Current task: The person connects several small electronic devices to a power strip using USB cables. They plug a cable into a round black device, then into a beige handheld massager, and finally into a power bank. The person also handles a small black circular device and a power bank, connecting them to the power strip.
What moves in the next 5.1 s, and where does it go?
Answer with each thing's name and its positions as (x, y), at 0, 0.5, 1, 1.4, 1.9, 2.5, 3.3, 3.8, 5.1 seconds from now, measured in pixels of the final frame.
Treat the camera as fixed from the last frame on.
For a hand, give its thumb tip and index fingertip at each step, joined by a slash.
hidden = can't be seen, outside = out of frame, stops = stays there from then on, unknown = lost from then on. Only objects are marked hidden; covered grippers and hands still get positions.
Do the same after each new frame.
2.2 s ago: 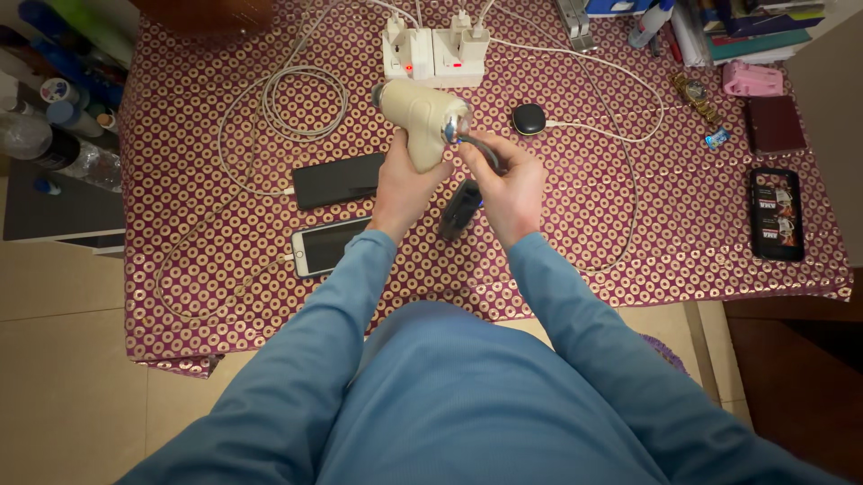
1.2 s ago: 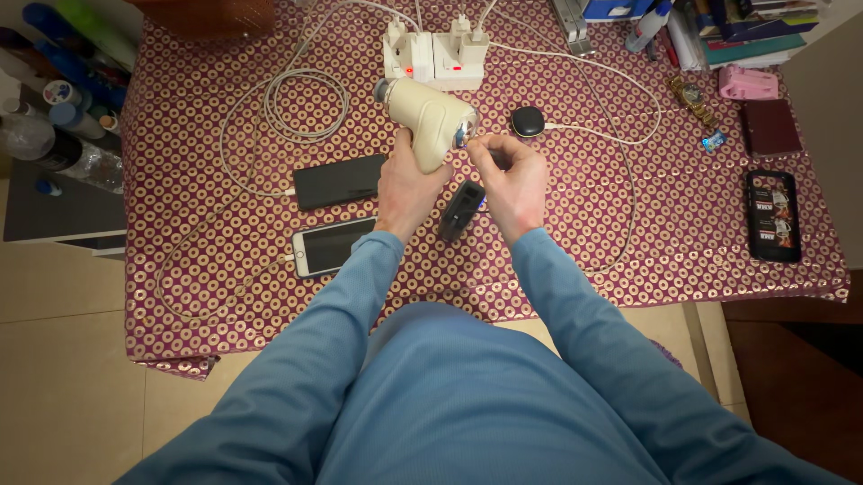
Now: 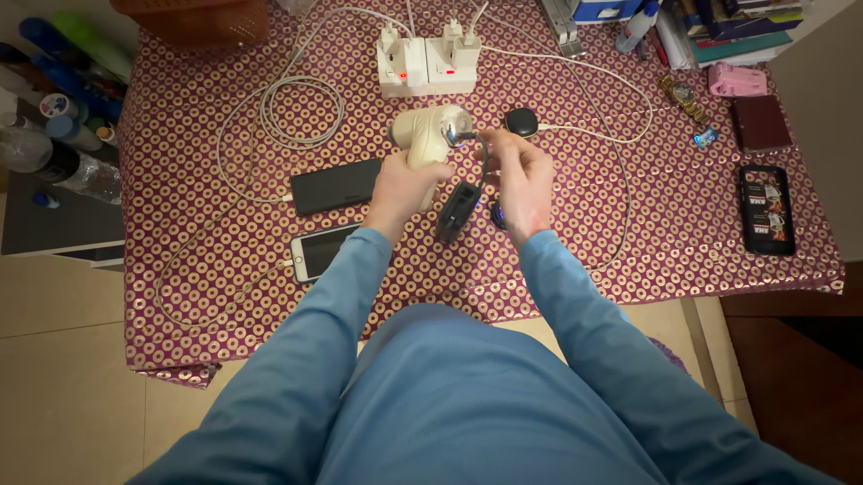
right hand: (503, 135)/(481, 136) (513, 135)/(488, 136) (500, 142)/(484, 141) (509, 139)/(490, 142) (559, 133)/(533, 141) (560, 129)/(532, 137) (537, 134)/(510, 142) (475, 164)/(484, 154) (544, 185)/(531, 188)

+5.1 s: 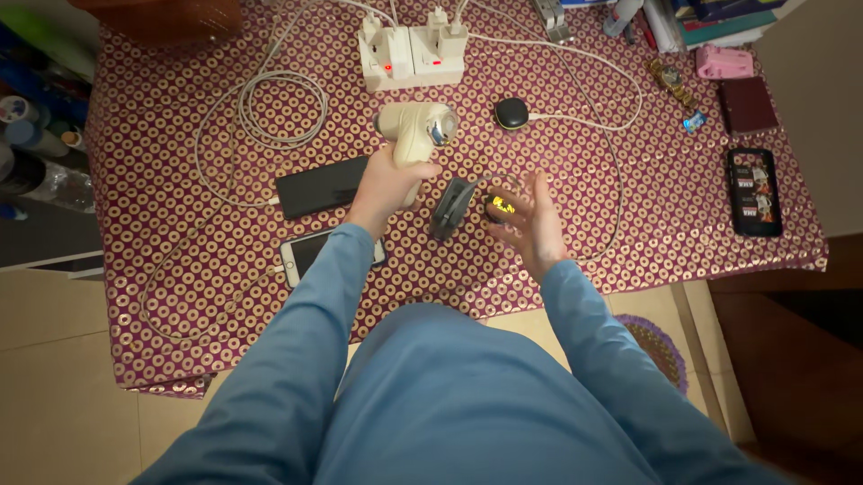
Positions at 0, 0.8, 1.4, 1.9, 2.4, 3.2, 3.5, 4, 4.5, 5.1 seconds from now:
beige handheld massager: (414, 136) (388, 138) (429, 148) (520, 134) (539, 131) (535, 121) (535, 133) (544, 138) (542, 147) (541, 156)
dark gray power bank with built-in cable: (452, 207) (429, 195) (481, 199) stops
light gray USB cable: (619, 199) (619, 199) (631, 198) (714, 188) (706, 119) (691, 148) (695, 145) (636, 181) (623, 187) (626, 193)
left hand: (436, 168)/(426, 156) (411, 165)/(404, 155) (450, 162)/(439, 155) (545, 143)/(534, 142) (567, 151)/(542, 137) (563, 144)/(534, 123) (562, 153)/(545, 147) (566, 149)/(556, 151) (572, 166)/(558, 159) (569, 169)/(560, 166)
right hand: (537, 179)/(523, 181) (426, 226)/(460, 177) (520, 223)/(538, 212) (576, 203)/(583, 199) (601, 149)/(593, 137) (588, 136)/(584, 127) (592, 132)/(584, 128) (601, 124)/(589, 112) (592, 134)/(585, 119) (590, 131)/(579, 117)

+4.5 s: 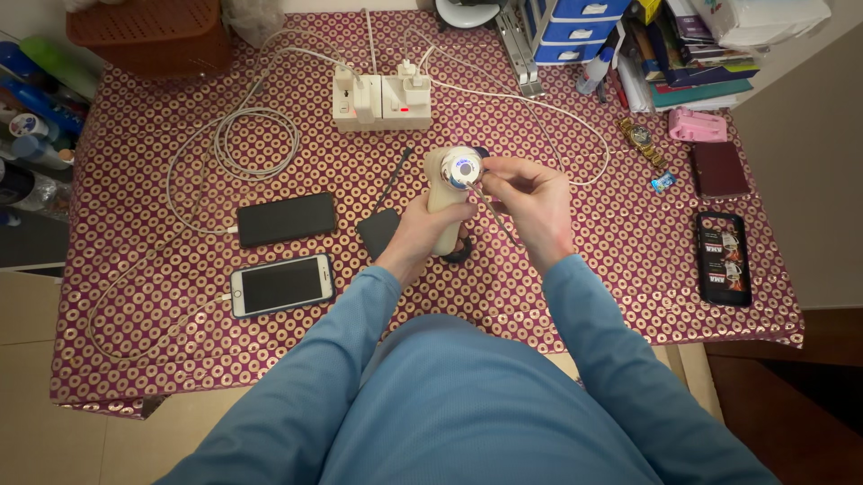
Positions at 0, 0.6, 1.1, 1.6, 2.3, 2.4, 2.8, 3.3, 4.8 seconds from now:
beige handheld massager: (446, 189) (447, 197) (448, 196) (449, 200) (450, 202) (452, 205) (462, 201) (457, 202) (452, 200)
light gray USB cable: (507, 233) (506, 239) (506, 238) (508, 238) (505, 240) (501, 240) (494, 241) stops
left hand: (471, 209)/(466, 202) (470, 212)/(469, 208) (472, 212)/(469, 208) (474, 216)/(471, 212) (467, 215)/(469, 212) (468, 215)/(470, 212) (476, 226)/(486, 205) (480, 225)/(471, 198) (466, 221)/(461, 204)
right hand: (488, 180)/(485, 166) (484, 178)/(477, 164) (484, 177)/(477, 164) (484, 182)/(479, 169) (483, 183)/(478, 172) (481, 186)/(476, 174) (470, 212)/(475, 174) (477, 205)/(477, 166) (467, 201)/(470, 173)

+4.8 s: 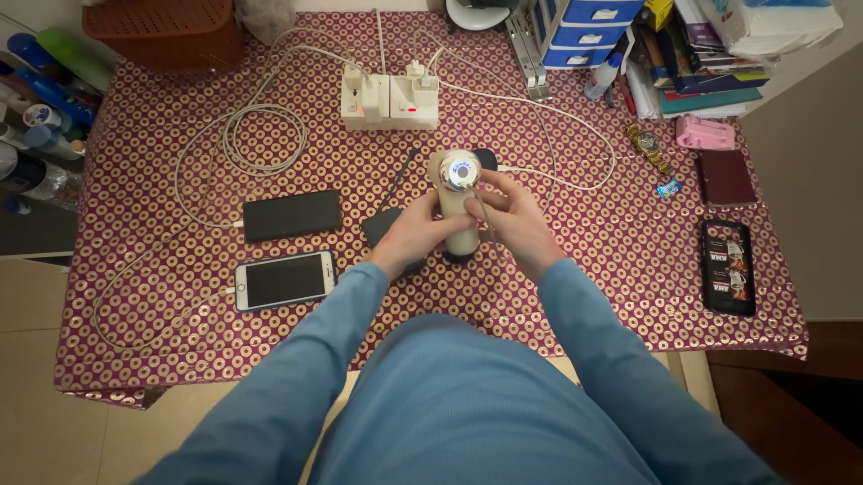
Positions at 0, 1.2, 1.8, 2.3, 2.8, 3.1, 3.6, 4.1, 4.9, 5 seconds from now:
beige handheld massager: (456, 199) (440, 191) (440, 193) (433, 194) (438, 194) (431, 195) (432, 194) (435, 196) stops
round black device with light-up face: (457, 256) (457, 256) (457, 256) (457, 256) (462, 246) (468, 218) (461, 206) stops
light gray USB cable: (495, 242) (532, 217) stops
left hand: (470, 221)/(465, 203) (447, 209)/(438, 190) (446, 211)/(435, 191) (445, 215)/(425, 178) (447, 218)/(421, 168) (443, 217)/(414, 166) (445, 217)/(422, 173) (448, 220)/(422, 167) (440, 217)/(411, 163) (429, 214)/(411, 169)
right hand: (471, 201)/(475, 173) (487, 219)/(475, 219) (451, 221)/(455, 189) (453, 220)/(457, 190) (454, 233)/(461, 196) (467, 241)/(483, 206) (464, 229)/(473, 189) (464, 228)/(470, 190) (472, 229)/(480, 188) (474, 226)/(485, 192)

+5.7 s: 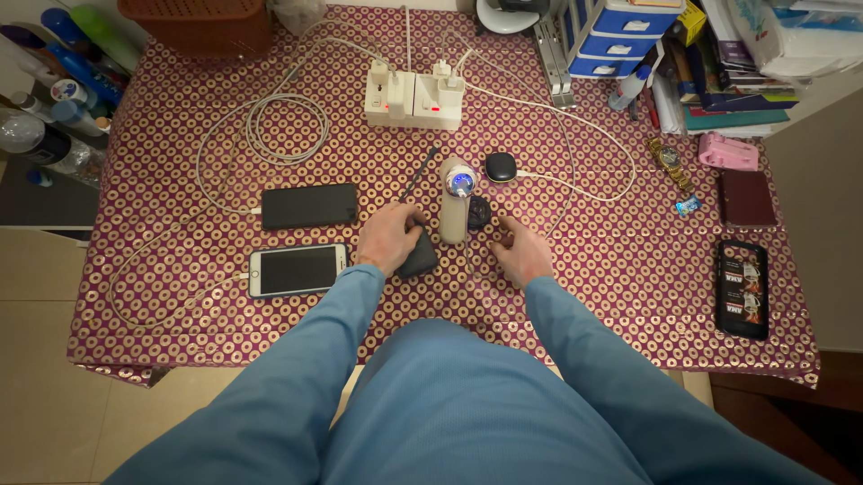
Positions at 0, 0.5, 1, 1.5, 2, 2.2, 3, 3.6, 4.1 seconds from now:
dark gray power bank with built-in cable: (414, 252) (411, 238) (407, 251) (398, 256) (394, 243) (398, 220) (429, 214) (422, 206) (392, 190)
left hand: (418, 231)/(419, 221) (435, 240)/(381, 208) (427, 249)/(377, 219) (412, 254)/(387, 226) (405, 225)/(379, 203) (395, 198)/(374, 172) (381, 170)/(386, 151) (377, 171)/(403, 137) (375, 169)/(383, 133)
right hand: (494, 246)/(502, 218) (524, 223)/(535, 202) (492, 232)/(501, 209) (497, 238)/(505, 217) (498, 213)/(503, 196) (455, 222)/(461, 191) (434, 252)/(458, 209) (485, 199)/(426, 209) (457, 202)/(407, 220)

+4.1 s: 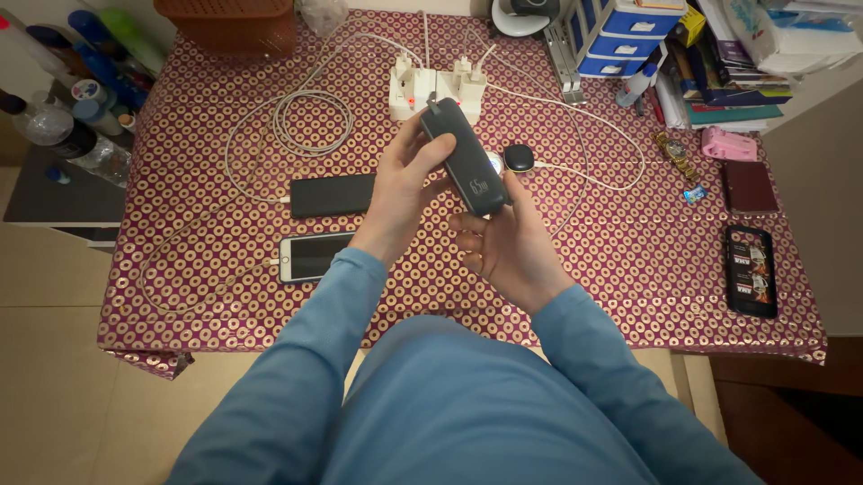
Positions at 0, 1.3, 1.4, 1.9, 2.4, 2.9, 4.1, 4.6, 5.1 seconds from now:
dark gray power bank with built-in cable: (464, 158) (480, 190) (479, 190) (482, 192) (443, 220) (432, 232) (442, 232) stops
round black device with light-up face: (502, 198) (502, 198) (502, 198) (502, 198) (502, 198) (502, 198) (502, 198) (503, 193) (527, 191)
left hand: (445, 140)/(445, 110) (470, 180)/(469, 110) (470, 182)/(467, 112) (465, 174)/(483, 119) (440, 161)/(453, 164) (418, 167)/(423, 164) (471, 140)/(473, 138) (495, 152)/(494, 134) (481, 153)/(488, 137)
right hand: (515, 173)/(464, 193) (515, 208)/(471, 206) (515, 208)/(469, 206) (515, 213)/(471, 205) (447, 252)/(450, 205) (419, 256)/(431, 219) (520, 203)/(529, 181) (508, 215)/(503, 174) (535, 186)/(529, 174)

